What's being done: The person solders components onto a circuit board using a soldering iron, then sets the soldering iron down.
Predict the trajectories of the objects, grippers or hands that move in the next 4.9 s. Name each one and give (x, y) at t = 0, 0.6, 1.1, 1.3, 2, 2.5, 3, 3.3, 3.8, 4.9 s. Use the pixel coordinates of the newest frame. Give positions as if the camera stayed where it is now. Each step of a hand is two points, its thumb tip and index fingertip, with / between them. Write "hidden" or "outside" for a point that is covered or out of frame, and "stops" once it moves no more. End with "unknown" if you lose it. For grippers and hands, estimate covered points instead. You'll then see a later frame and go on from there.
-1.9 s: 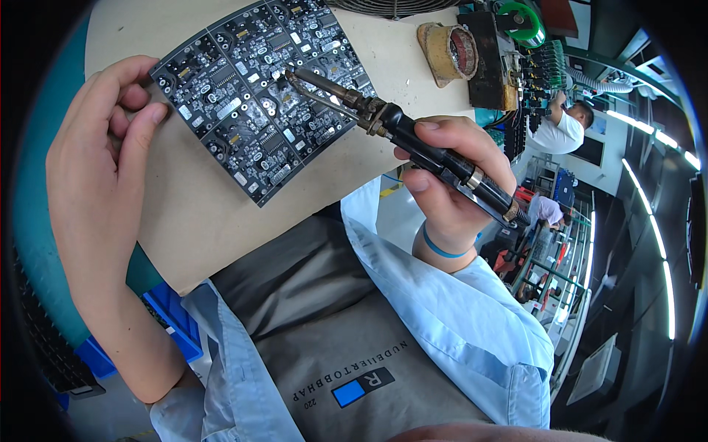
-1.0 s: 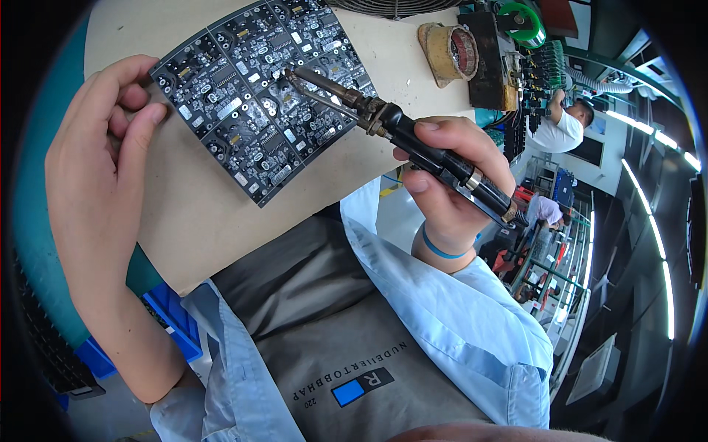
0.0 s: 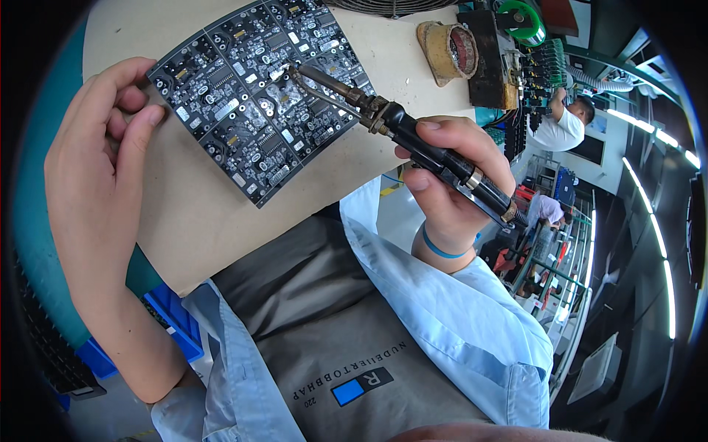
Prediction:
black soldering iron: (405, 133) (403, 137) (403, 137) (403, 137) (403, 138) (404, 136) (404, 136) (398, 140) (396, 143) (381, 169)

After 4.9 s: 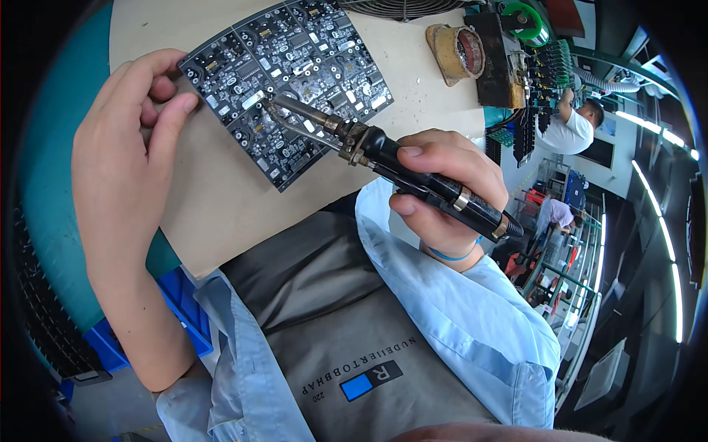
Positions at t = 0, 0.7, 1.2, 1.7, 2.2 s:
black soldering iron: (392, 159) (379, 173) (369, 172) stops
black circuit board panel: (285, 84) (286, 90) (279, 90) (273, 90) (274, 90)
left hand: (176, 98)/(176, 56) (180, 99)/(173, 69) (171, 100)/(168, 64) stops
right hand: (383, 197)/(402, 153) (373, 206)/(386, 167) (372, 212)/(384, 167) stops

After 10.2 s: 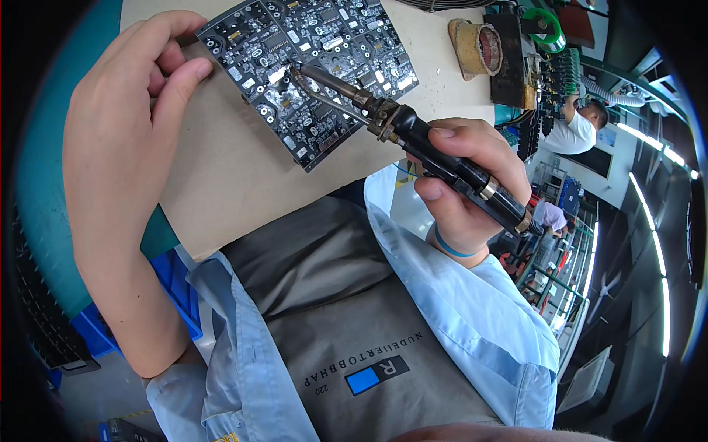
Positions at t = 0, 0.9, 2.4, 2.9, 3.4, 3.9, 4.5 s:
black soldering iron: (414, 137) (406, 142) hidden (422, 139) (473, 126) (533, 143) (518, 132)
black circuit board panel: hidden (307, 65) hidden (313, 68) (302, 60) (287, 54) (279, 39)

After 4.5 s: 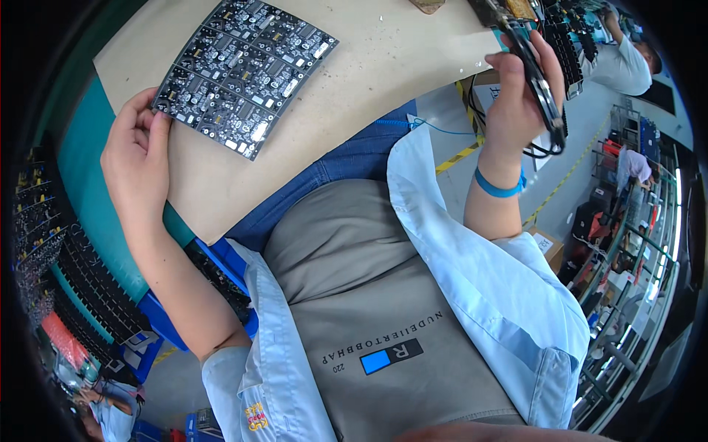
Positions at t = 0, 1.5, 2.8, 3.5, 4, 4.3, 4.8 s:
black soldering iron: (524, 57) (432, 93) hidden (408, 103) stops
black circuit board panel: (242, 73) (236, 84) (245, 88) stops
left hand: (161, 114)/(153, 92) (152, 124)/(142, 97) stops
right hand: (507, 55)/(527, 35) (426, 129)/(446, 82) unknown

